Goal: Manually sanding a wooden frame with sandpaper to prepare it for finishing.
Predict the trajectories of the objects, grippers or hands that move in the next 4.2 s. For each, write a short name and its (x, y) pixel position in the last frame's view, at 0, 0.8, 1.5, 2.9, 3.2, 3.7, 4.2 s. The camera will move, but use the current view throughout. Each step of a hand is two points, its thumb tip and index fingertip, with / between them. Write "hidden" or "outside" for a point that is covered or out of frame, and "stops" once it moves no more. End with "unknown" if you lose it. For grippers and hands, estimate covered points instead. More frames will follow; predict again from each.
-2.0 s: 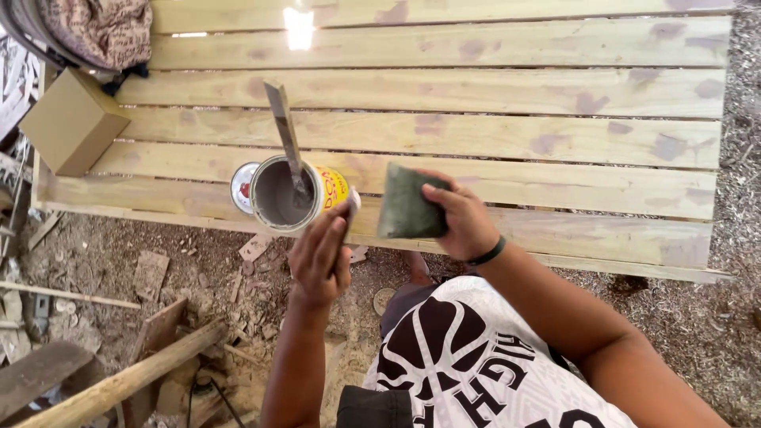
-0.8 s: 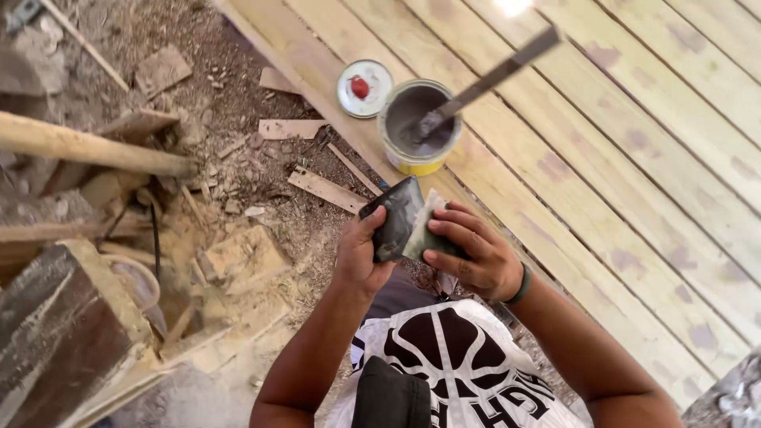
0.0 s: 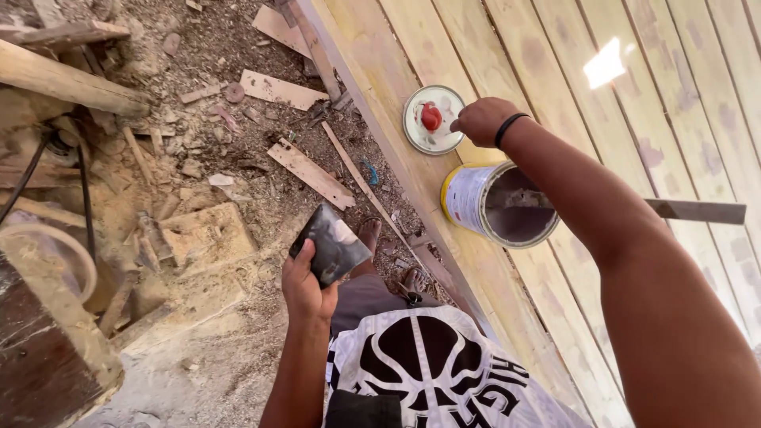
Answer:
dark metal putty scraper: (331, 244) (325, 236) (336, 221) outside outside outside outside
dark metal putty scraper: (457, 124) (449, 120) (454, 134) outside outside outside outside
left hand: (308, 241)/(313, 226) (302, 234)/(307, 223) (313, 217)/(323, 203) outside/(360, 426) outside outside outside
right hand: (476, 127)/(454, 130) (467, 124)/(449, 128) (449, 144)/(426, 140) outside outside outside outside

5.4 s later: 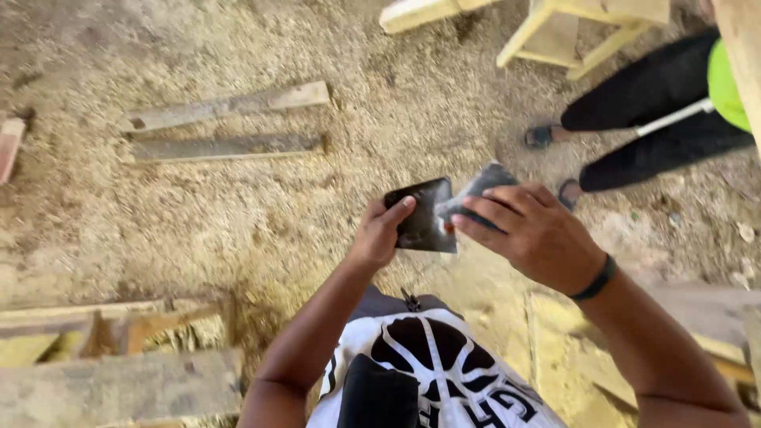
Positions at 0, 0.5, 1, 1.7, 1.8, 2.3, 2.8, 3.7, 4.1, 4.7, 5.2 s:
dark metal putty scraper: (422, 215) (399, 50) outside outside outside outside outside outside outside outside outside
dark metal putty scraper: (478, 197) outside outside outside outside outside outside outside outside outside outside
left hand: (409, 201)/(417, 206) (385, 38)/(398, 42) outside outside outside outside outside outside outside outside outside
right hand: (479, 246)/(449, 231) (439, 29)/(430, 0) outside outside outside outside outside outside outside outside outside

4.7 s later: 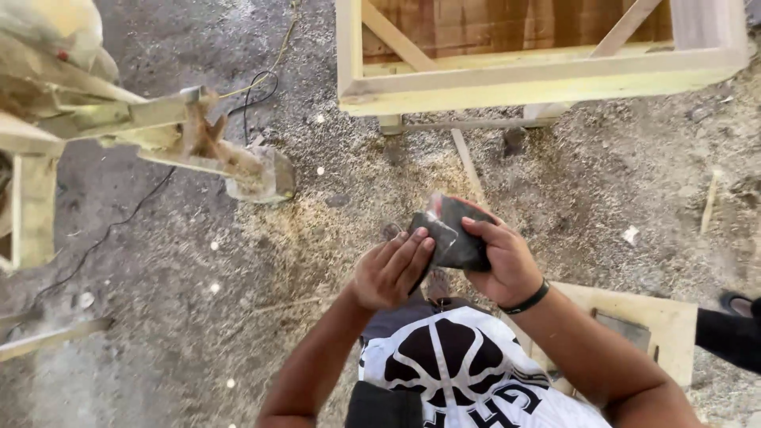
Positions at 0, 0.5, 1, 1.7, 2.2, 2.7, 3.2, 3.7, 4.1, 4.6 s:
dark metal putty scraper: (420, 244) (394, 117) (345, 88) (384, 64) (400, 54) outside (391, 41) (393, 21) (401, 18) (414, 13)
dark metal putty scraper: (459, 234) (436, 77) (384, 14) outside outside outside outside outside outside outside
left hand: (419, 256)/(419, 236) (382, 112)/(385, 106) (326, 77)/(340, 70) (370, 53)/(379, 53) (379, 43)/(391, 41) (439, 5)/outside (381, 36)/(388, 42) (375, 7)/(388, 11) outside/(400, 2) outside/(401, 4)
right hand: (465, 219)/(449, 198) (444, 91)/(442, 64) (403, 37)/(376, 32) (438, 15)/(401, 8) (463, 12)/outside outside outside outside (451, 4)/outside outside

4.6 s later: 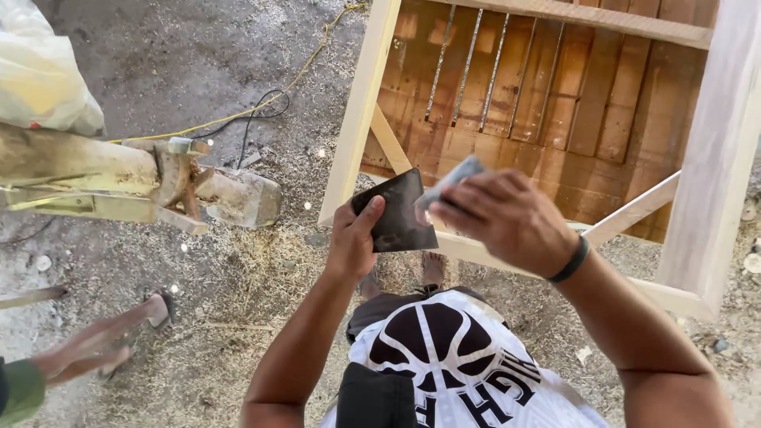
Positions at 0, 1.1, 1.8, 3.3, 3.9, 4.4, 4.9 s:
dark metal putty scraper: (396, 213) (386, 178) (325, 104) (335, 110) stops
dark metal putty scraper: (451, 190) (470, 164) (435, 121) (379, 56) (392, 82) (381, 61) (381, 58)
left hand: (377, 198)/(388, 195) (367, 172)/(376, 166) (304, 95)/(314, 92) (320, 97)/(323, 99) stops
right hand: (461, 215)/(437, 207) (473, 199)/(449, 182) (442, 113)/(431, 105) (390, 75)/(387, 50) (389, 84)/(385, 69) (383, 63)/(383, 56) (392, 74)/(386, 52)

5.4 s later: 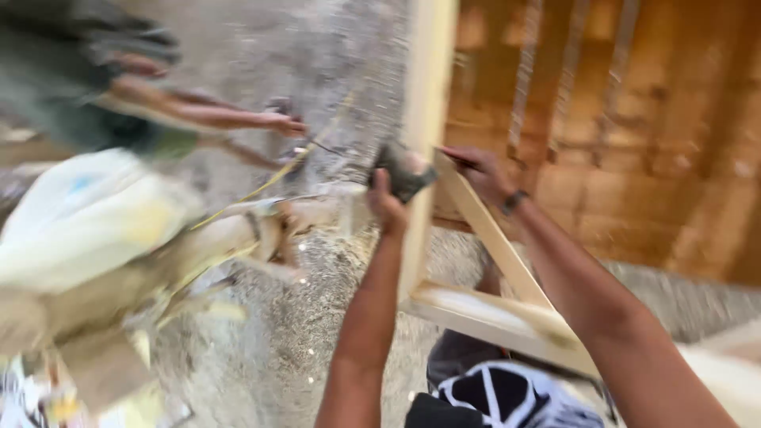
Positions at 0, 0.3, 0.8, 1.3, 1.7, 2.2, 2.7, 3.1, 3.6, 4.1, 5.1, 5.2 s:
dark metal putty scraper: (402, 171) (418, 187) (560, 344) (506, 301) (520, 342) (447, 315) (428, 306) (357, 272) (375, 273) stops
dark metal putty scraper: (449, 156) (517, 192) (599, 279) (622, 329) (577, 389) (554, 318) (492, 296) (467, 264) (440, 261) (439, 254) (448, 246) (443, 247)
left hand: (379, 171)/(390, 163) (395, 199)/(408, 186) (569, 369)/(581, 363) (505, 304)/(517, 291) (498, 325)/(522, 319) (428, 318)/(429, 291) (411, 307)/(415, 294) (339, 282)/(339, 265) (359, 280)/(363, 268) stops
right hand: (460, 168)/(445, 152) (527, 182)/(510, 163) (614, 265)/(585, 250) (641, 327)/(629, 293) (570, 423)/(559, 416) (566, 346)/(546, 338) (513, 341)/(469, 326) (485, 282)/(453, 285) (452, 276)/(424, 284) (450, 268)/(422, 275) (458, 259)/(431, 263) (452, 262)/(426, 269)

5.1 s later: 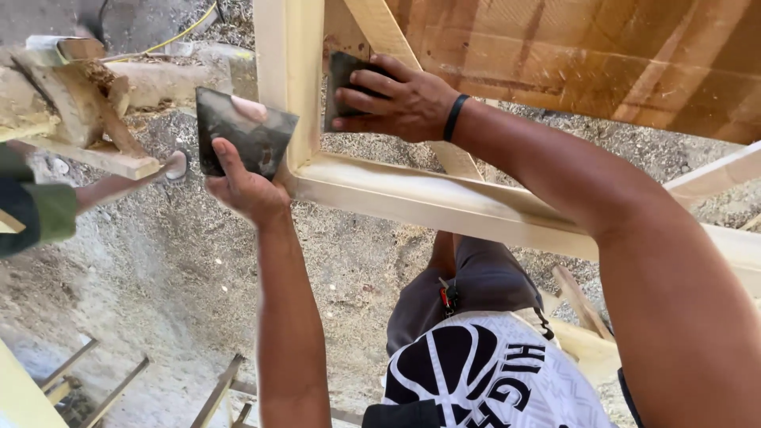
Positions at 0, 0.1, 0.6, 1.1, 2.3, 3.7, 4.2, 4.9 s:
dark metal putty scraper: (244, 133) (242, 133) (243, 133) (249, 133) (250, 138) (252, 130) (249, 132) (253, 156)
dark metal putty scraper: (352, 93) (342, 92) (333, 105) (326, 122) (322, 141) (342, 110) (351, 104) (377, 95)
left hand: (216, 142)/(229, 131) (216, 140)/(227, 127) (217, 142)/(230, 129) (221, 141)/(233, 131) (221, 145)/(230, 131) (226, 140)/(238, 124) (220, 142)/(232, 127) (225, 172)/(235, 151)
right hand: (367, 114)/(327, 119) (357, 116)/(318, 127) (357, 122)/(327, 106) (350, 140)/(316, 124) (356, 150)/(322, 144) (352, 133)/(313, 139) (363, 134)/(328, 132) (403, 117)/(368, 107)

